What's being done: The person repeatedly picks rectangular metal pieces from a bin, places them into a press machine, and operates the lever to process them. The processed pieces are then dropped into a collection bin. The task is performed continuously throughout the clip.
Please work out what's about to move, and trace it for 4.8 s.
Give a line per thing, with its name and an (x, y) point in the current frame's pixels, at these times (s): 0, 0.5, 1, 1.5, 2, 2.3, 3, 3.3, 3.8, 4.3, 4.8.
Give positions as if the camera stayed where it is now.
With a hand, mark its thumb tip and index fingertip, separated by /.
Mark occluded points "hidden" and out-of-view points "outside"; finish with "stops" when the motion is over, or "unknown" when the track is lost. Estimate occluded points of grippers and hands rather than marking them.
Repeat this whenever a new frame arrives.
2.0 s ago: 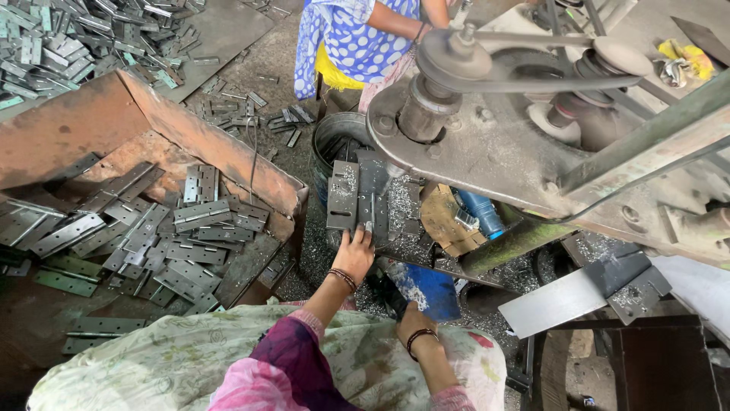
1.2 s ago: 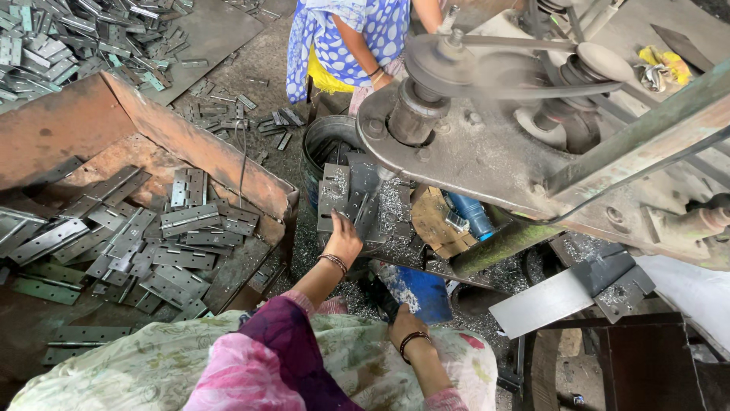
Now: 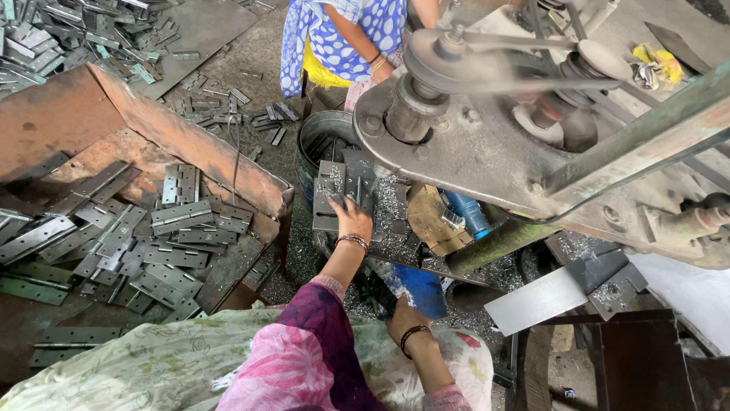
black wrapped lever handle: (382, 295) (378, 308) (375, 310) (386, 297) (381, 311) (393, 296) stops
steel hinge: (359, 193) (362, 200) (360, 186) (364, 179) stops
left hand: (365, 229)/(355, 218) (359, 239)/(350, 232) (353, 229)/(348, 223) (354, 215)/(349, 210) (353, 214)/(348, 206) (255, 222)/(236, 215) (182, 291)/(171, 296) (188, 285)/(177, 287) stops
right hand: (392, 318)/(404, 306) (388, 327)/(395, 316) (386, 331)/(391, 315) (391, 323)/(405, 314) (384, 335)/(397, 319) (400, 320)/(418, 311) stops

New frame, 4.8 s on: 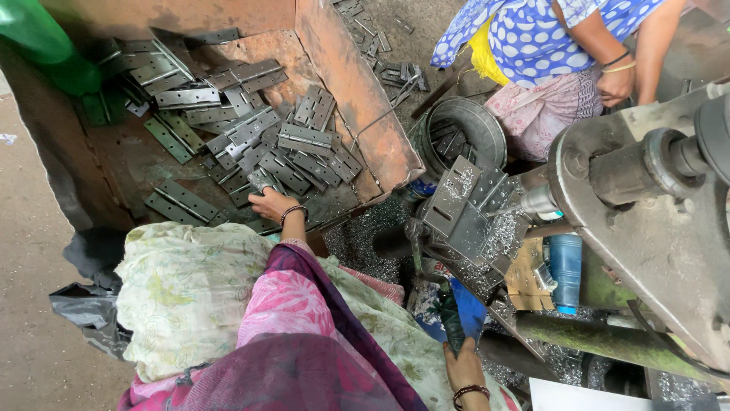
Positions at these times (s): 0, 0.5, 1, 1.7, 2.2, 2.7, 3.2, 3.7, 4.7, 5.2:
black wrapped lever handle: (451, 320) (449, 318) (449, 319) (445, 320) (447, 321) (446, 321) (442, 316) hidden hidden (466, 367)
steel hinge: hidden hidden hidden hidden (330, 204) (332, 199) (327, 193) (439, 264) (444, 305) (458, 295)
left hand: (277, 198)/(264, 194) (287, 191)/(261, 192) (290, 185)/(263, 187) (291, 148)/(267, 138) (308, 186)/(308, 178) (322, 202)/(323, 195) (321, 202)/(322, 193) (433, 271)/(419, 234) (433, 296)/(426, 276) (442, 283)/(434, 267)
right hand: (447, 343)/(464, 347) (446, 342)/(463, 345) (445, 342)/(463, 345) (441, 344)/(459, 347) (442, 344)/(460, 348) (442, 342)/(459, 346) (438, 341)/(456, 343) (439, 312)/(467, 290) (450, 334)/(454, 324) (474, 322)/(471, 311)

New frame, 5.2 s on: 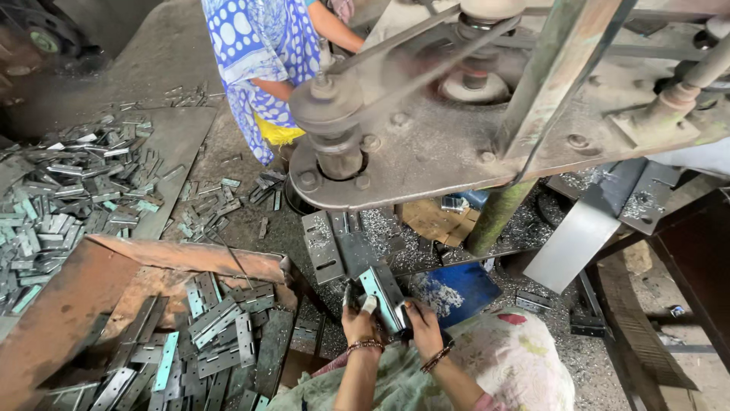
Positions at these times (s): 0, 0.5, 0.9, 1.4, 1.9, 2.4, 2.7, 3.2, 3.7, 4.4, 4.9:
black wrapped lever handle: (439, 336) (421, 324) (407, 315) (413, 325) (409, 314) (408, 316) (406, 325) stops
steel hinge: (384, 298) (356, 258) (355, 246) (352, 244) (351, 243) (350, 238) (344, 237) (343, 234) (344, 227) (341, 225) (345, 220)
left hand: (372, 301)/(361, 295) (366, 285)/(352, 276) (358, 274)/(355, 274) (355, 274)/(351, 271) (354, 277)/(352, 275) (353, 269)/(348, 270) (348, 263)/(344, 263) (346, 259)/(345, 260) (344, 253)/(343, 251) (340, 248)/(338, 243) (339, 232)/(336, 229)
right hand: (409, 303)/(403, 297) (376, 283)/(373, 275) (416, 332)/(414, 299) (434, 341)/(431, 324) (435, 341)/(433, 319) (429, 339)/(430, 320) (426, 348)/(428, 327) (428, 344)/(429, 326) (422, 342)/(427, 326) (425, 346)/(429, 324) (432, 345)/(428, 326)

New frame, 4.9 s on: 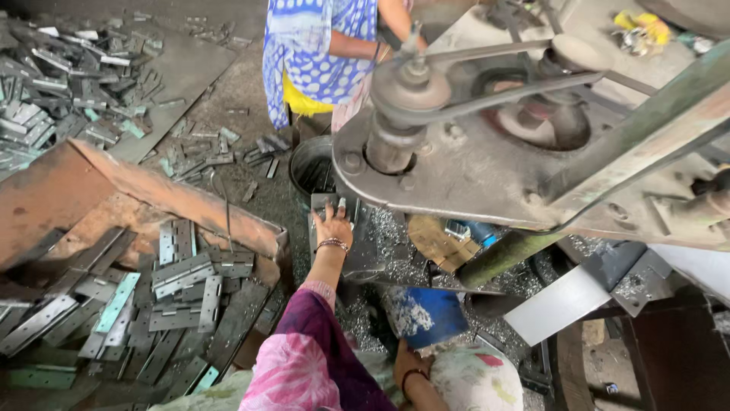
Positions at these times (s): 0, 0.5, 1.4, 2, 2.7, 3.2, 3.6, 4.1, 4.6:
steel hinge: (355, 213) (349, 244) (366, 251) (356, 251) (350, 243) (351, 241) (351, 241) (351, 240) (349, 230)
left hand: (345, 223)/(342, 219) (338, 283)/(335, 273) (330, 259)/(332, 252) (360, 289)/(348, 281) (347, 272)/(342, 267) stops
right hand: (403, 359)/(404, 339) (400, 358)/(405, 336) (395, 272)/(399, 264) (373, 291)/(369, 275) (398, 355)/(404, 340) (396, 359)/(405, 333) (401, 349)/(409, 334) (394, 356)/(406, 339) (393, 363)/(403, 345)

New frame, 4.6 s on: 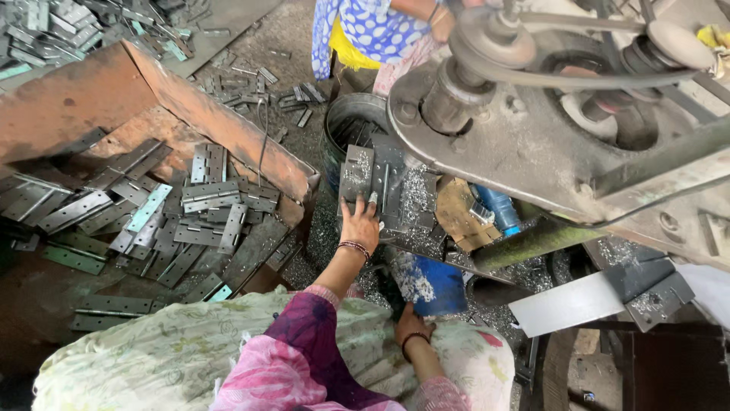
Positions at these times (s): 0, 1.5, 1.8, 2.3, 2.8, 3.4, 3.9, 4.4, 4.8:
black wrapped lever handle: (391, 296) (395, 295) (405, 288) (411, 290) (413, 292) (411, 292) (408, 289) stops
steel hinge: (386, 190) (390, 163) stops
steel hinge: hidden hidden hidden hidden (252, 227) (252, 226) (264, 231) (269, 198) (394, 209)
folded steel hinge: (233, 227) (233, 227) (233, 227) (202, 236) (205, 237) stops
left hand: (375, 227)/(371, 222) (376, 204)/(372, 196) (280, 222)/(269, 218) (245, 233)/(244, 230) (250, 233)/(250, 229) (253, 242)/(256, 236) (263, 242)/(264, 238) (282, 212)/(252, 202) (396, 250)/(397, 233)
right hand: (396, 328)/(409, 314) (401, 319)/(416, 299) (413, 310)/(429, 302) (420, 312)/(435, 302) (422, 315)/(436, 303) (420, 317)/(434, 307) (416, 314)/(430, 303) stops

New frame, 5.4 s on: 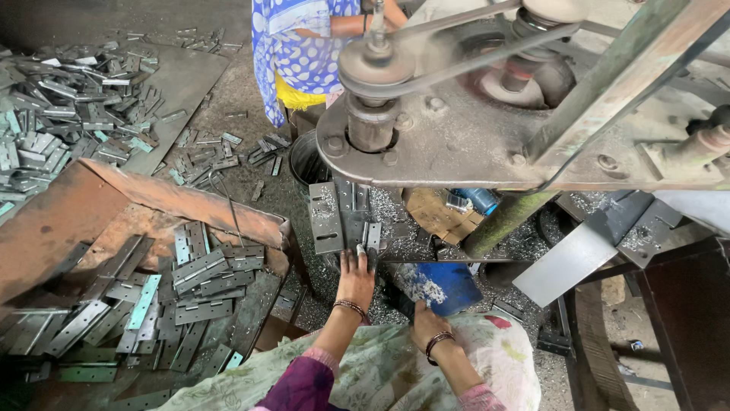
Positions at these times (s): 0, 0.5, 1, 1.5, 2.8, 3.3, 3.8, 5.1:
steel hinge: (365, 237) (360, 221) (356, 219) (357, 213) (357, 196) (353, 203) (357, 237) (360, 228)
left hand: (368, 277)/(367, 262) (370, 250)/(363, 243) (358, 253)/(352, 251) (361, 243)/(353, 245) (352, 213)/(349, 208) (349, 231)/(346, 226) (350, 272)/(349, 265) (353, 258)/(350, 255)

